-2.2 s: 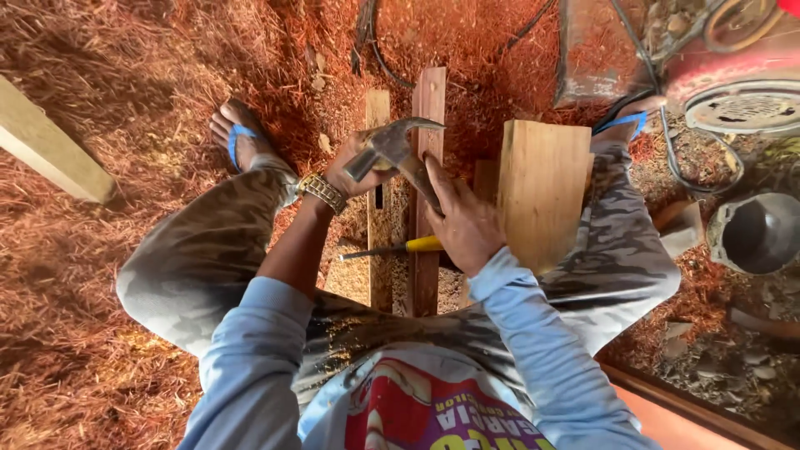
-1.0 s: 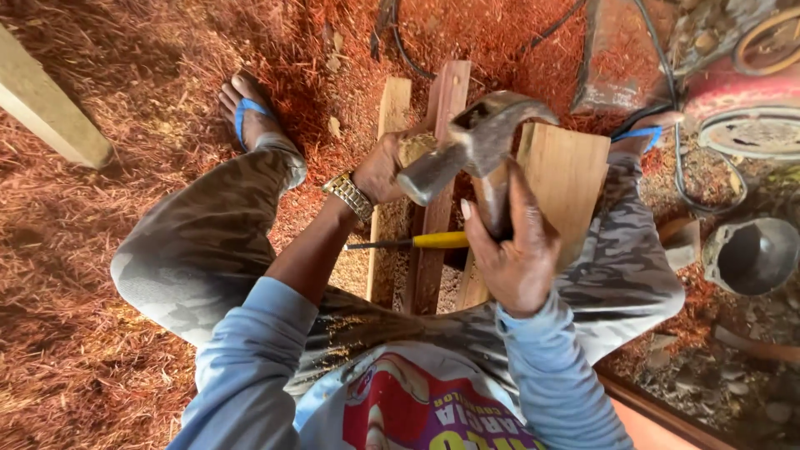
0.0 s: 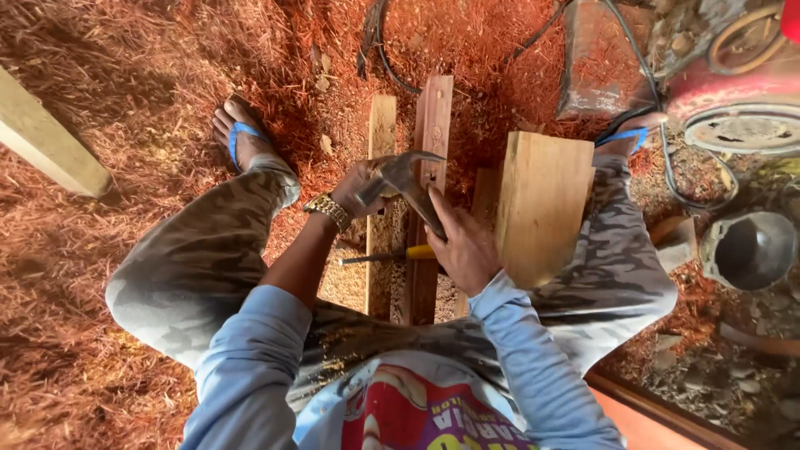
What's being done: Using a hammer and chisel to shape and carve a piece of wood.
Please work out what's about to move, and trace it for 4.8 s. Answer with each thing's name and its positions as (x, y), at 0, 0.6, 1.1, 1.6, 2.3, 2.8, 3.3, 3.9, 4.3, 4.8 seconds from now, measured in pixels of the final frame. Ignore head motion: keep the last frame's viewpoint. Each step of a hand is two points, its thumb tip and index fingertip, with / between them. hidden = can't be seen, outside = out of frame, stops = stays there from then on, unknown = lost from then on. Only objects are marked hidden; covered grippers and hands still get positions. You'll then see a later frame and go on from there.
steel claw hammer: (410, 185) (503, 180) (466, 196) (428, 210) (439, 225) (445, 218) (476, 230) (483, 221) (430, 217) (432, 215)
chisel with round wooden handle: (381, 174) (409, 164) (403, 186) (390, 194) (392, 198) (399, 156) (429, 179) (417, 198) (397, 197) (392, 193)
left hand: (393, 173)/(400, 162) (408, 155)/(430, 160) (404, 170)/(420, 168) (409, 218)/(418, 183) (392, 201)/(398, 179) (423, 166)/(412, 154) (446, 203)/(442, 159) (430, 229)/(436, 179) (396, 198)/(416, 176) (398, 201)/(411, 178)
right hand: (429, 225)/(440, 182) (486, 229)/(525, 183) (470, 235)/(498, 197) (446, 251)/(463, 209) (442, 250)/(460, 215) (451, 256)/(470, 245) (464, 249)/(494, 230) (470, 246)/(495, 229) (458, 254)/(476, 230) (449, 249)/(466, 222)

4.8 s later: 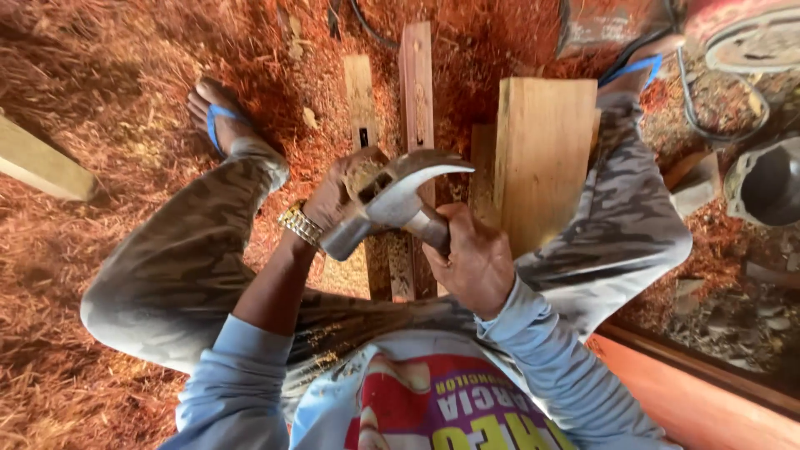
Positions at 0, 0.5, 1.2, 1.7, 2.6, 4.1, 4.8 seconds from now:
steel claw hammer: (402, 205) (384, 203) (436, 264) (388, 202) (393, 208) (490, 217) (458, 211)
chisel with round wooden handle: (364, 180) (359, 185) (366, 189) (363, 185) (364, 194) (316, 152) (368, 181)
left hand: (369, 190)/(385, 160) (348, 188)/(380, 175) (339, 176)/(375, 159) (363, 185)/(378, 166) (382, 209)/(382, 178) (368, 153)/(322, 122) (402, 198)/(379, 158)
right hand: (425, 239)/(439, 209) (422, 240)/(429, 215) (414, 242)/(429, 210) (417, 238)/(425, 208) (419, 248)/(428, 225) (460, 251)/(474, 237) (435, 254)/(453, 240)

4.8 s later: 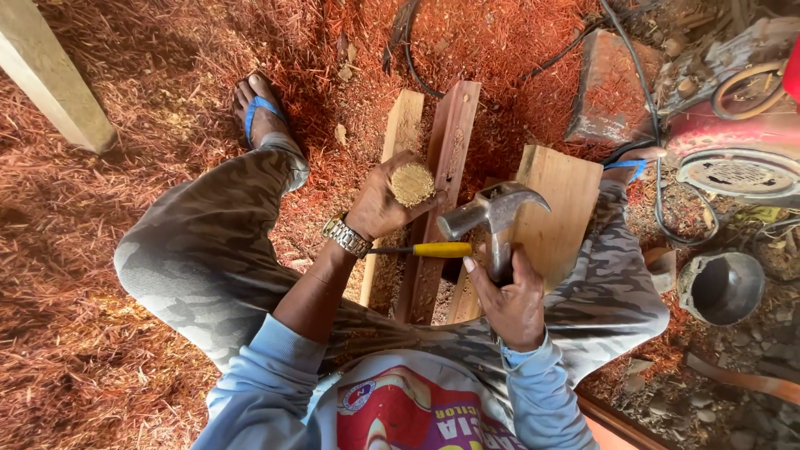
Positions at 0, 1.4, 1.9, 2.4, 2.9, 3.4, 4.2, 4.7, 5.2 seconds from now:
steel claw hammer: (500, 228) (459, 216) (435, 215) (437, 229) (465, 224) (478, 213) (431, 232) (507, 213) (440, 179)
chisel with round wooden handle: (411, 185) (420, 190) (407, 194) (410, 204) (397, 177) (408, 186) (413, 212) (394, 175) (399, 165)
left hand: (440, 208)/(427, 167) (423, 197)/(422, 161) (420, 211)/(424, 184) (419, 233)/(424, 202) (416, 200)/(413, 163) (428, 209)/(423, 170) (417, 194)/(421, 193) (425, 194)/(420, 163) (415, 182)/(406, 150)
right hand: (470, 262)/(488, 253) (466, 252)/(483, 223) (457, 259)/(472, 231) (447, 267)/(465, 242) (466, 265)/(482, 253) (470, 250)/(491, 240) (461, 270)/(473, 235) (489, 246)/(515, 240) (459, 219)/(473, 214)

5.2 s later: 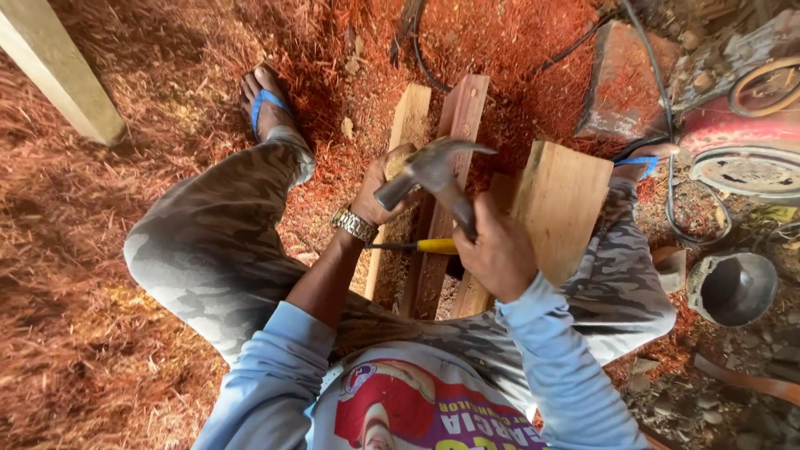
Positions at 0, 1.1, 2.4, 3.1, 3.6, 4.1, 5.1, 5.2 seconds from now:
steel claw hammer: (442, 183) (488, 210) (464, 195) (500, 196) (482, 182) (444, 168) (490, 180) (493, 195)
chisel with round wooden handle: (401, 166) (400, 174) (420, 157) (392, 137) (408, 153) (413, 151) (422, 152) (421, 182)
left hand: (417, 183)/(409, 151) (422, 183)/(419, 151) (415, 148)/(420, 128) (432, 157)/(420, 140) (419, 165)/(414, 127) (417, 149)/(420, 120) (425, 177)/(427, 140) (429, 198)/(427, 154)
right hand: (461, 223)/(475, 218) (481, 240)/(495, 236) (459, 218)/(473, 203) (478, 230)/(509, 207) (476, 217)/(492, 206) (463, 217)/(478, 203) (463, 219)/(488, 200) (467, 224)/(498, 203)

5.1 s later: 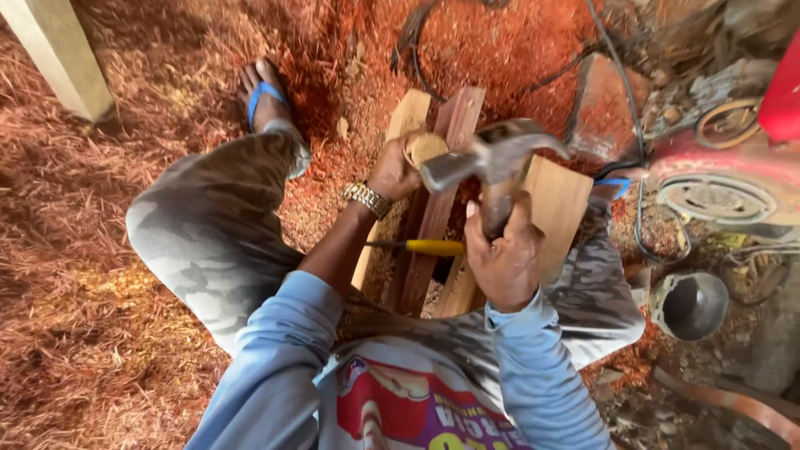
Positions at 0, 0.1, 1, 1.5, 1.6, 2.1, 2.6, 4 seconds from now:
steel claw hammer: (498, 175) (500, 189) (469, 190) (442, 179) (441, 179) (475, 182) (444, 185) (466, 189)
chisel with round wooden handle: (426, 151) (423, 180) (408, 164) (410, 164) (408, 164) (426, 161) (418, 170) (414, 165)
left hand: (427, 176)/(431, 141) (430, 195)/(432, 153) (415, 179)/(417, 139) (425, 185)/(422, 151) (421, 186)/(423, 158) (425, 198)/(428, 146) (423, 174)/(425, 149) (425, 196)/(422, 157)
right hand: (468, 211)/(495, 194) (473, 215)/(504, 197) (465, 222)/(482, 207) (461, 223)/(474, 208) (464, 223)/(477, 206) (460, 226)/(478, 211) (465, 226)/(479, 210) (470, 241)/(489, 228)

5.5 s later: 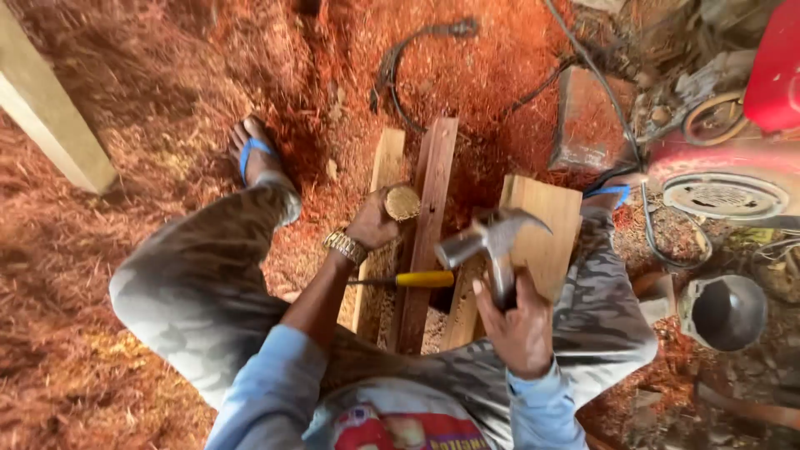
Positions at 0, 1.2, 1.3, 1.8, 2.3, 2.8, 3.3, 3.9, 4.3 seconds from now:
steel claw hammer: (499, 250) (525, 276) (528, 275) (512, 255) (508, 250) (488, 230) (445, 182) (441, 193) (436, 194)
chisel with round wooden handle: (401, 202) (362, 167) (373, 156) (392, 172) (405, 168) (408, 176) (416, 176) (421, 186) (418, 172)
left hand: (409, 217)/(406, 182) (387, 152)/(389, 142) (373, 145)/(386, 139) (427, 185)/(413, 163) (432, 195)/(425, 170) (428, 184)/(416, 159) (408, 162)/(415, 154) (428, 201)/(426, 173) (403, 158)/(427, 156)
right hand: (481, 274)/(499, 274) (492, 296)/(505, 291) (496, 295)/(509, 290) (483, 276)/(496, 268) (477, 271)/(489, 262) (465, 263)/(480, 249) (452, 224)/(468, 209) (458, 226)/(466, 216) (459, 226)/(468, 208)

